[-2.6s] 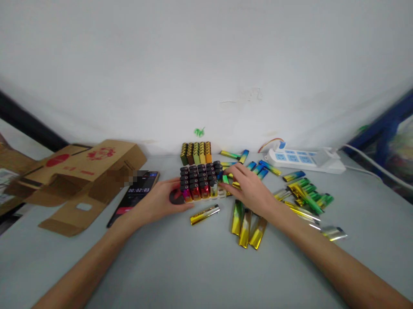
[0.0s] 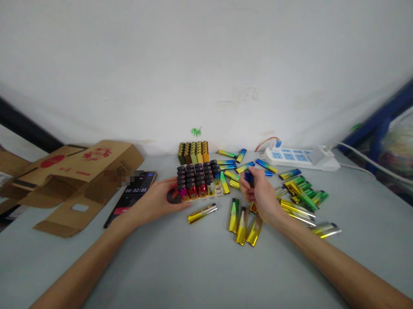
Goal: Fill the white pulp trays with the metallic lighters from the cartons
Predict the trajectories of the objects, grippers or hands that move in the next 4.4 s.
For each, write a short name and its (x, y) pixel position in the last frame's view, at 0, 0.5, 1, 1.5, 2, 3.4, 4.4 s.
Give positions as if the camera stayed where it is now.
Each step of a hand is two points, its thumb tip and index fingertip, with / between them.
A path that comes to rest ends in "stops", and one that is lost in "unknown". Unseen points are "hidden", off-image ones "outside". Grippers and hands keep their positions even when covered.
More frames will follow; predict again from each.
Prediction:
blue and gold metallic lighter: (249, 179) (243, 176) (224, 179) (222, 180) (219, 179) (218, 176) (218, 176)
blue and gold metallic lighter: (266, 173) (266, 173) (266, 173) (266, 173) (266, 173) (252, 165) (250, 174)
right hand: (246, 166)/(249, 187) (246, 160)/(232, 173) (226, 180)/(226, 177) (224, 183)/(223, 178) (220, 187)/(222, 183) (248, 162)/(248, 164) (240, 169)/(250, 185)

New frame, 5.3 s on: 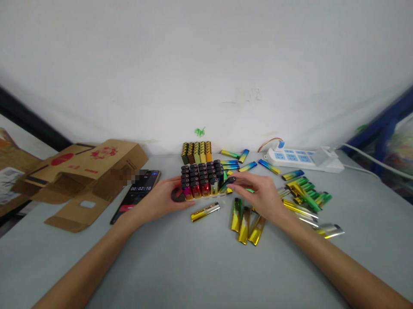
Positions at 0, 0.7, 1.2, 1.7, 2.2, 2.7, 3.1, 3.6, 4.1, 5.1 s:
blue and gold metallic lighter: (230, 167) (230, 167) (230, 167) (230, 167) (238, 171) (249, 164) (251, 174) (247, 174) (252, 178) (239, 175)
right hand: (229, 186)/(227, 179) (223, 188)/(225, 187) (253, 168)/(251, 169) (240, 176)/(230, 170) (244, 174)/(242, 172) (249, 165)/(249, 163) (249, 160)/(248, 160) (246, 160)/(239, 177) (246, 170)/(251, 185) (237, 172)/(240, 169)

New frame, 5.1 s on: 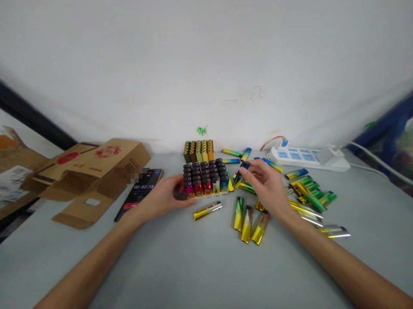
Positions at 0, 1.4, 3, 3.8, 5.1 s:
white tray filled with colorful lighters: (205, 179) (190, 169) stops
white pulp tray: hidden (204, 192) (204, 192) (213, 203) (219, 203)
blue and gold metallic lighter: (225, 184) (210, 173) (210, 172) (210, 171) hidden
blue and gold metallic lighter: (241, 173) (225, 191) (260, 163) (248, 165) (209, 183)
left hand: (197, 201)/(187, 190) (191, 187)/(176, 160) (191, 182)/(170, 146) (198, 210)/(206, 192) (210, 213)/(200, 205)
right hand: (239, 170)/(242, 168) (221, 193)/(209, 174) (255, 156)/(262, 174) (243, 166)/(241, 170) (214, 185)/(210, 180)

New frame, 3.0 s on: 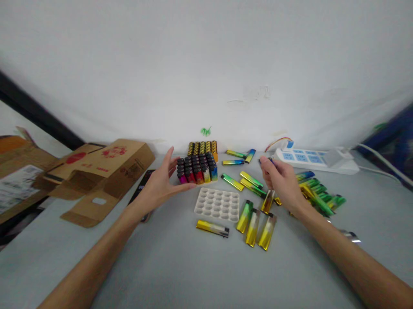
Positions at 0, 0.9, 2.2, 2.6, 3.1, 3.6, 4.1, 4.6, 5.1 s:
white pulp tray: (217, 204) (218, 204) (222, 205) (225, 204) stops
blue and gold metallic lighter: (267, 165) (254, 167) (215, 184) (213, 185) stops
blue and gold metallic lighter: (234, 162) (234, 162) (234, 162) (234, 162) (234, 162) (238, 166) (249, 165) (249, 179) (247, 180)
left hand: (195, 183)/(174, 147) (202, 211)/(211, 193) (214, 214)/(204, 206) (217, 215)/(208, 196) (217, 215)/(207, 193) (215, 217)/(202, 199) (214, 217)/(199, 203) stops
right hand: (261, 157)/(268, 175) (248, 168)/(245, 172) (218, 187)/(214, 181) (224, 188)/(220, 179) (264, 167)/(260, 165) (247, 171)/(239, 167) (256, 163)/(252, 162) (253, 163)/(247, 167) (241, 170)/(234, 174)

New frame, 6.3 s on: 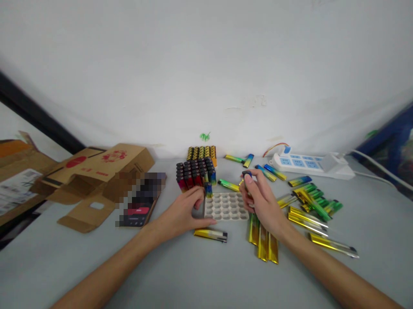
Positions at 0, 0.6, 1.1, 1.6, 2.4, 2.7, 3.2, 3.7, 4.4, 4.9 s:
blue and gold metallic lighter: (248, 183) (218, 197) (216, 197) (213, 195) (210, 196) stops
blue and gold metallic lighter: (275, 172) (275, 172) (275, 172) (275, 172) (274, 172) (272, 175) (266, 164) (254, 183) (232, 189) (216, 198)
left hand: (215, 221)/(196, 209) (217, 229)/(198, 211) (219, 225)/(200, 210) (220, 222)/(200, 210) (216, 222)/(197, 210) stops
right hand: (241, 178)/(240, 180) (219, 202)/(216, 194) (217, 202)/(210, 195) (216, 199)/(214, 195) (273, 173)/(270, 166) (273, 177)/(270, 173) (259, 168)/(261, 163) (250, 172)/(254, 190) (231, 185)/(226, 189) (216, 203)/(211, 198)

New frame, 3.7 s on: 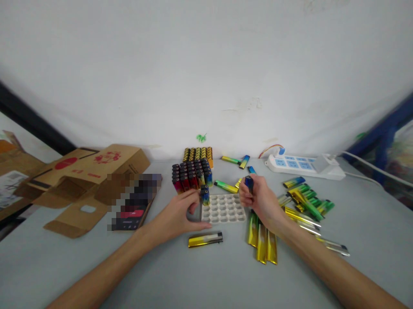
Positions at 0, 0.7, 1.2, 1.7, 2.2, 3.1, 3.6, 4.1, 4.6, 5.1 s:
blue and gold metallic lighter: (250, 185) (228, 191) (211, 200) (206, 203) stops
blue and gold metallic lighter: (252, 173) (252, 173) (252, 173) (252, 173) (253, 177) (252, 176) (254, 183) (244, 179) (214, 207) (208, 210)
right hand: (246, 173)/(250, 192) (227, 186)/(222, 190) (212, 204)/(208, 199) (205, 206)/(207, 201) (238, 180)/(239, 180) (246, 167)/(250, 182) (244, 177)/(251, 191) (239, 179)/(233, 175) (212, 212)/(209, 204) (208, 217)/(204, 210)

